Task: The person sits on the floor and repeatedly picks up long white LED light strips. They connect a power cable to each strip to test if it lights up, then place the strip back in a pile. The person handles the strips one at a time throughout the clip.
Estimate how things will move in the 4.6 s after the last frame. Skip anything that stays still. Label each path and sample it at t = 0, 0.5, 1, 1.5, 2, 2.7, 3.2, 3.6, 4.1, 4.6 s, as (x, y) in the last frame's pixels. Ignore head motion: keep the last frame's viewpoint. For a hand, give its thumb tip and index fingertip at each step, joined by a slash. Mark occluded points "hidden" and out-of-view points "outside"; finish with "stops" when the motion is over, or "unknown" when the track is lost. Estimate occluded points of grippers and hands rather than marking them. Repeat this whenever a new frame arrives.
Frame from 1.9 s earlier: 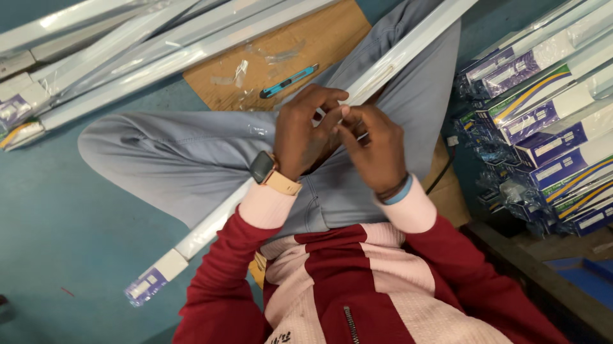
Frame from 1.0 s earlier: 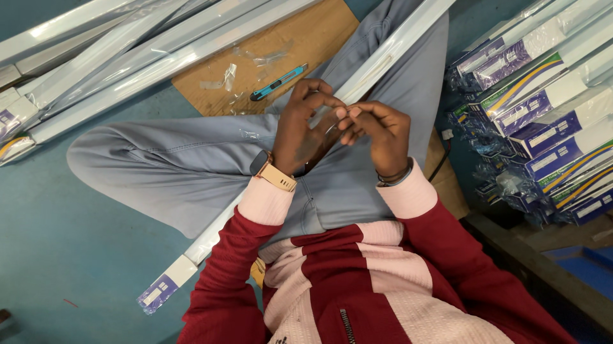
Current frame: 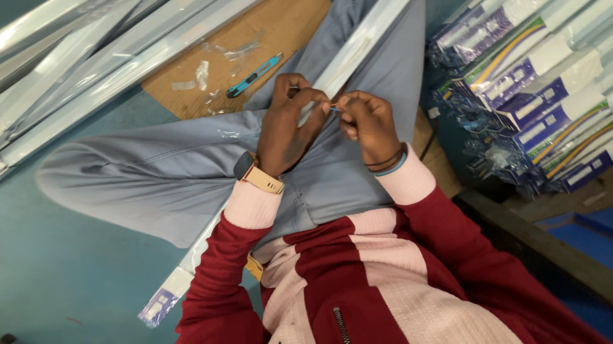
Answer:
black power cable with white connector: (435, 142) (441, 136) (435, 123) (388, 124) (386, 125) (384, 126) (408, 121) (413, 119) (406, 120) (408, 121)
left hand: (327, 109)/(322, 99) (327, 109)/(324, 106) (326, 110)/(323, 106) (329, 114)/(326, 108) (331, 114)/(327, 109) (333, 116)/(328, 110) (314, 118)/(312, 115) stops
right hand: (344, 101)/(336, 108) (429, 142)/(434, 145) (431, 140)/(438, 136) (391, 134)/(397, 132) (389, 135)/(395, 134) (390, 138)/(397, 136) (392, 138)/(398, 131) stops

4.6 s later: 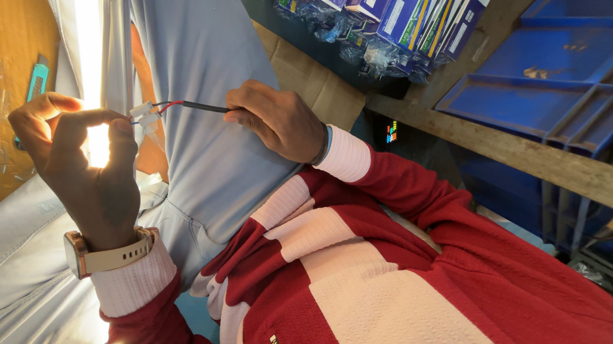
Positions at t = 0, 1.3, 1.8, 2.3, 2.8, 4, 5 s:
long white LED light strip: (94, 107) (117, 85) outside outside outside outside outside
black power cable with white connector: (208, 107) (314, 56) stops
left hand: (125, 143)/(116, 144) (147, 193)/(87, 163) (215, 212)/(147, 140) (278, 113)/(245, 46) (76, 125)/outside outside (59, 153)/outside
right hand: (228, 116)/(231, 102) (288, 115)/(296, 106) outside outside outside (97, 111)/(118, 95) (109, 64)/(105, 68)

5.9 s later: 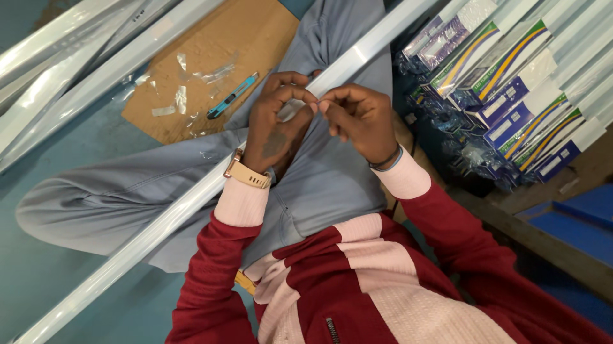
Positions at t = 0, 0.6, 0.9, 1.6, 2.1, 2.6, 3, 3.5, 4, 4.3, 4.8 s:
long white LED light strip: (311, 94) (303, 97) (305, 99) (310, 102) (302, 106) stops
black power cable with white connector: (415, 141) hidden hidden (413, 151) (390, 126) (378, 130) (378, 131) (373, 136) stops
left hand: (312, 109)/(312, 102) (318, 116)/(314, 109) (317, 116)/(313, 109) (321, 119)/(318, 115) (319, 124)/(316, 120) (320, 122)/(314, 120) (319, 122)/(314, 120) (318, 123)/(313, 120) stops
right hand: (325, 106)/(322, 103) (343, 120)/(346, 119) (344, 114)/(348, 108) (407, 161)/(421, 165) (394, 142)/(396, 135) (379, 141)/(382, 133) (379, 143)/(382, 135) (374, 151)/(375, 144) stops

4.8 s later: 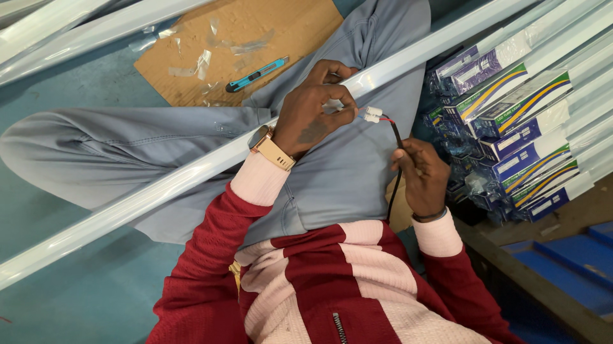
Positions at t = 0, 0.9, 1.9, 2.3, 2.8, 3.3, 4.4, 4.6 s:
long white LED light strip: (341, 93) (341, 93) (343, 93) (345, 96) (376, 100) (391, 103) (519, 88) outside
black power cable with white connector: (398, 140) (404, 133) (402, 131) (401, 134) (418, 135) (511, 143) outside outside
left hand: (354, 115)/(353, 109) (355, 115)/(355, 109) (354, 113)/(349, 108) (355, 116)/(348, 113) (353, 123)/(351, 115) (334, 116)/(336, 111) (357, 157)/(351, 119) (333, 181)/(328, 116)
right hand: (397, 152)/(400, 144) (407, 142)/(408, 136) (407, 142)/(409, 135) (406, 145)/(410, 139) (408, 153)/(410, 146) (404, 154)/(408, 143) (424, 128)/(403, 102) outside/(583, 22)

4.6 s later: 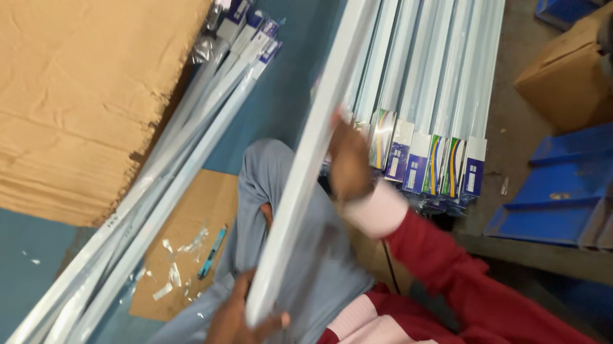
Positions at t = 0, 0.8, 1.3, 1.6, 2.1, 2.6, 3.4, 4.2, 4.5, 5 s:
long white LED light strip: (316, 139) (393, 20) (392, 6) (388, 15) (329, 133) stops
long white LED light strip: (120, 225) (120, 225) (120, 225) (120, 225) (99, 271) outside outside outside outside outside
left hand: (288, 305)/(262, 259) (350, 196)/(333, 164) (343, 176)/(339, 156) (315, 186)/(309, 173) (155, 243)/(134, 232) (155, 256)/(137, 243) (214, 312)/(197, 295) (252, 257)/(249, 250) (250, 256)/(247, 251) (255, 258)/(251, 252)
right hand: (343, 114)/(321, 121) (369, 33)/(380, 28) (374, 48)/(377, 49) (364, 45)/(377, 39) (268, 239)/(264, 217) (261, 260)/(257, 247) (256, 245)/(254, 240) (259, 241)/(257, 242) (258, 246)/(256, 246) (266, 248)/(267, 246)

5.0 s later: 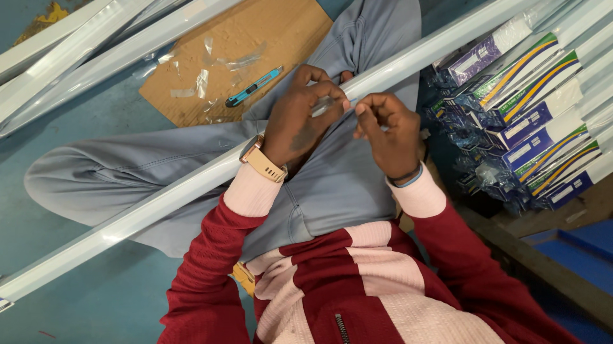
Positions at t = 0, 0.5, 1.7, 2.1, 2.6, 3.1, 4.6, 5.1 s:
long white LED light strip: (340, 97) (347, 92) (350, 85) (390, 86) (365, 75) (345, 89) (422, 100) (403, 112)
black power cable with white connector: (428, 161) (428, 161) (428, 161) (428, 161) (426, 149) (394, 132) stops
left hand: (346, 108)/(343, 100) (344, 112)/(343, 102) (344, 116)/(342, 108) (342, 113)/(344, 106) (337, 112)/(340, 108) (343, 117)/(339, 112) (345, 114)/(342, 108) (343, 117)/(337, 117)
right hand: (361, 107)/(358, 107) (374, 106)/(372, 100) (386, 133)/(388, 131) (420, 176)/(431, 178) (422, 155)/(429, 148) (393, 139)/(399, 136) (398, 142)/(408, 137) (395, 145)/(404, 141)

